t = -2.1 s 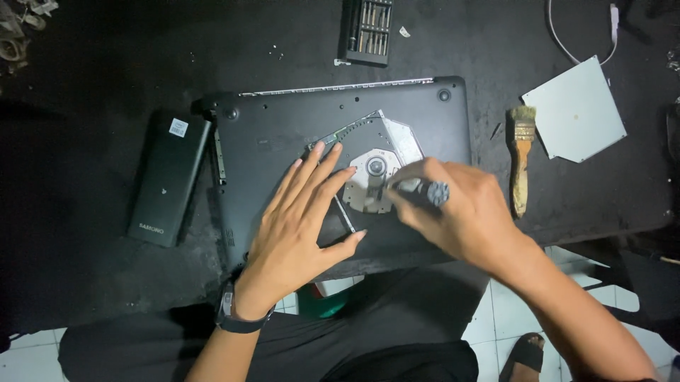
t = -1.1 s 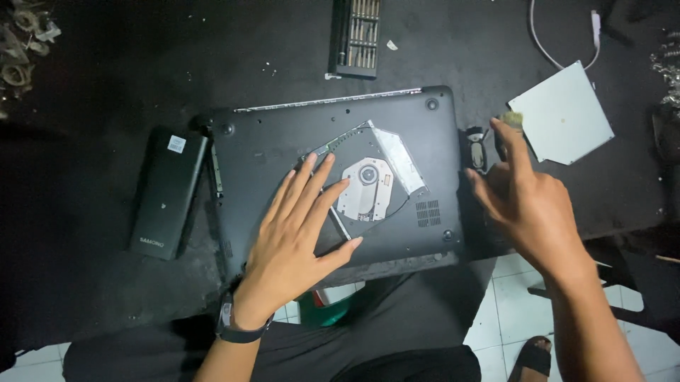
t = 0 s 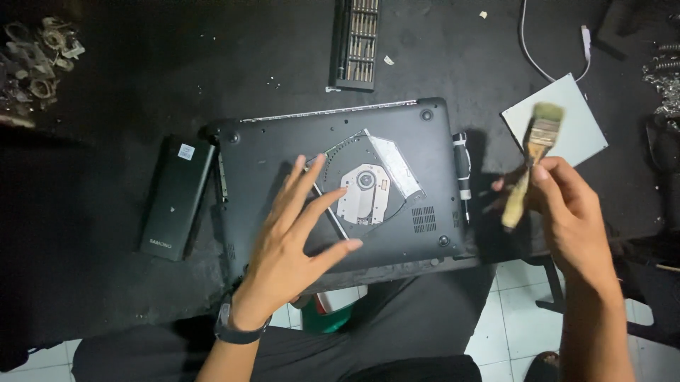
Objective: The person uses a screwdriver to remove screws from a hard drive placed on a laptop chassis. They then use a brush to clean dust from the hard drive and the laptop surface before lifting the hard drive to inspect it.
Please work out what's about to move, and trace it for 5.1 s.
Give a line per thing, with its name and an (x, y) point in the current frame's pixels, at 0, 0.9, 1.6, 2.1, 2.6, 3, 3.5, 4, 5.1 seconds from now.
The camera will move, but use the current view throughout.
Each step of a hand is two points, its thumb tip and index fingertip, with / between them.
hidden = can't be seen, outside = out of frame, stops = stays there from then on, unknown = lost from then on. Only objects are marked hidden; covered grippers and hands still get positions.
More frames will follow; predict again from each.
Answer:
wooden-handled brush: (531, 161) (438, 196) (393, 183) (370, 135) (432, 138) (427, 160) (395, 135) (494, 150) (526, 156)
left hand: (356, 244)/(348, 193) (383, 238)/(353, 150) (382, 241)/(351, 150) (382, 244)/(325, 140) (383, 234)/(339, 141) (383, 234)/(338, 142) (382, 236)/(329, 139) (374, 236)/(340, 144) (347, 214)/(341, 201)
right hand: (540, 171)/(525, 183) (432, 200)/(436, 196) (388, 193)/(390, 187) (358, 144)/(368, 140) (414, 135)/(433, 136) (398, 152)/(428, 151) (385, 130)/(405, 131) (475, 129)/(505, 141) (414, 175)/(421, 184)

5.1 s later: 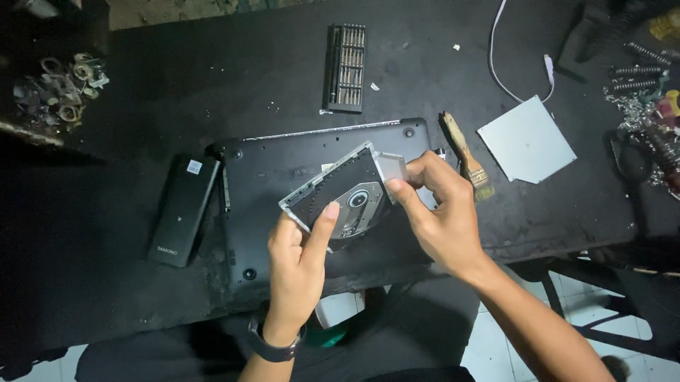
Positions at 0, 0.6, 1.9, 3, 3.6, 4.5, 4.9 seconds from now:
open laptop optical drive: (344, 197) (335, 193) (354, 197) (338, 202) (334, 202) (344, 271) (368, 286)
left hand: (334, 215)/(330, 205) (315, 210)/(307, 180) (356, 217)/(340, 193) (333, 220)/(313, 193) (323, 214)/(304, 181) (329, 280)/(318, 261) (364, 312)/(355, 273)
right hand: (392, 179)/(399, 188) (406, 177)/(394, 169) (401, 174)/(415, 187) (398, 205)/(410, 210) (433, 197)/(401, 200) (426, 255)/(416, 228) (433, 233)/(438, 227)

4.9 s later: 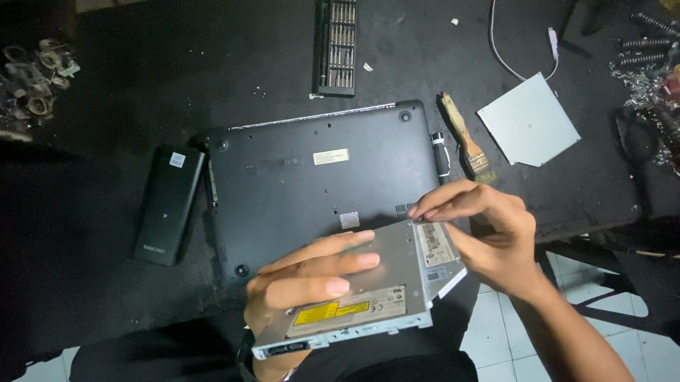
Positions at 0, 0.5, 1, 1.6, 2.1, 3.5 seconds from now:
open laptop optical drive: (361, 286) (332, 216) (342, 213) (346, 210) (349, 224) (311, 213)
left hand: (358, 315)/(347, 275) (332, 235)/(320, 209) (335, 224)/(318, 192) (344, 226)/(329, 197) (344, 237)/(329, 206) (317, 232)/(283, 185)
right hand: (431, 226)/(435, 220) (413, 228)/(410, 184) (390, 227)/(389, 180) (362, 239)/(403, 154) (382, 236)/(405, 165) (562, 138)/(620, 76)

